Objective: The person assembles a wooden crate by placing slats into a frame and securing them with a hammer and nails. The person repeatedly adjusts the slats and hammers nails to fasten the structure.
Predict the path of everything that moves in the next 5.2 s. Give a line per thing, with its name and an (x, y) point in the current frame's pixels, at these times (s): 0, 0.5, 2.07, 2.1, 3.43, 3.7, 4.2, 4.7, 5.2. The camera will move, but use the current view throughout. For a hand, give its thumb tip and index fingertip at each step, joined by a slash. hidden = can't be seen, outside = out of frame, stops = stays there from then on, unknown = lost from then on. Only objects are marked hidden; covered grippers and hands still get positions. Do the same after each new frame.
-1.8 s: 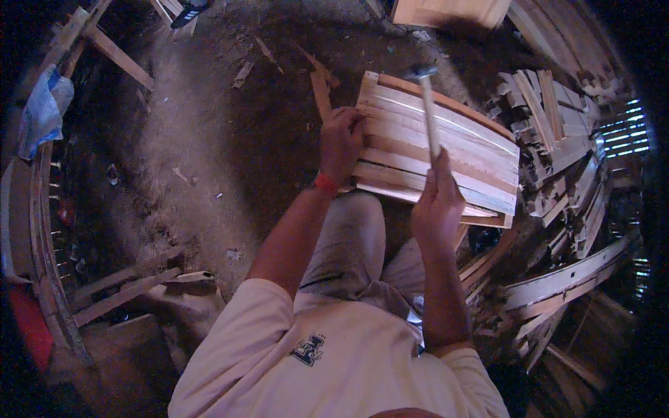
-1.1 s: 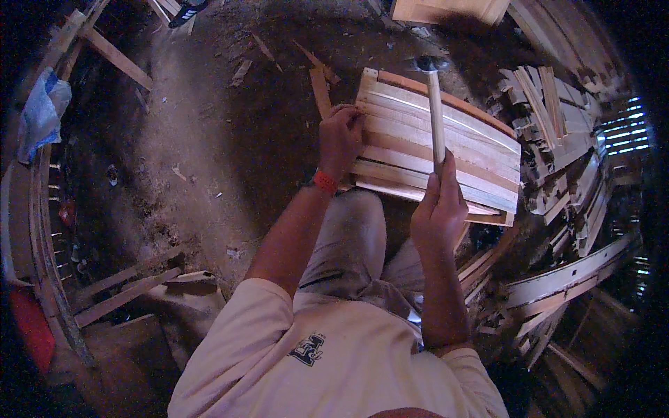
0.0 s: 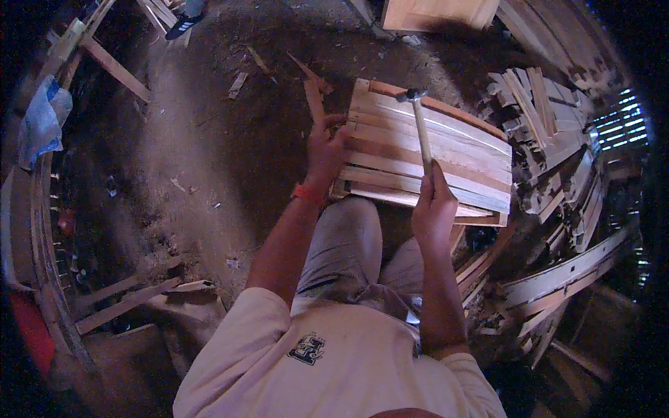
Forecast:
wooden-handled hammer: (422, 134) (419, 155) (388, 261) (388, 261) hidden hidden hidden hidden hidden
left hand: (345, 129)/(344, 121) (346, 127)/(367, 135) (349, 126)/(370, 132) (350, 126)/(371, 131) (341, 138)/(341, 148) (342, 136)/(341, 146) (342, 136)/(339, 146) (348, 147)/(342, 134) (353, 158)/(343, 135)
right hand: (427, 177)/(434, 160) (424, 198)/(428, 183) (398, 288)/(394, 290) (398, 289)/(394, 290) (403, 106)/(404, 109) (399, 106)/(400, 109) (411, 110)/(409, 109) (408, 111)/(404, 112) (400, 107)/(401, 106)

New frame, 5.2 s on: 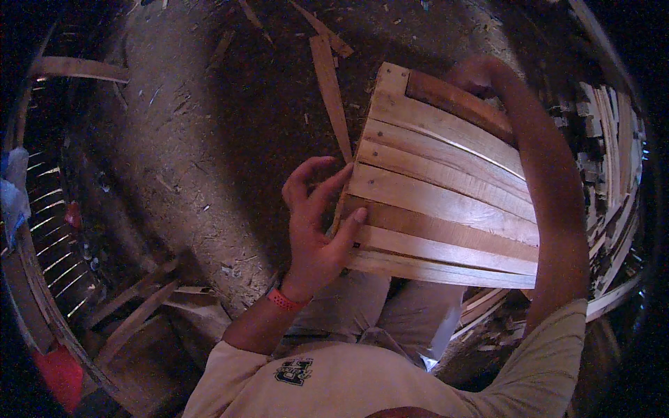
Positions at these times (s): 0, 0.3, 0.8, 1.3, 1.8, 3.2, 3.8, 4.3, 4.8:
wooden-handled hammer: hidden hidden hidden (524, 69) (483, 195) (479, 193) (430, 197) (422, 199) (437, 195)
left hand: (359, 211)/(346, 170) (359, 210)/(348, 173) (360, 206)/(352, 170) (354, 189)/(348, 162) (356, 187)/(351, 153) (352, 169)/(343, 174) (357, 165)/(351, 175) stops
right hand: (446, 90)/(446, 86) (443, 90)/(444, 89) (446, 92)/(450, 91) (553, 95)/(558, 93) (491, 232)/(515, 219) (488, 234)/(505, 223) (450, 267)/(460, 240) (444, 275)/(454, 246) (450, 280)/(460, 251)

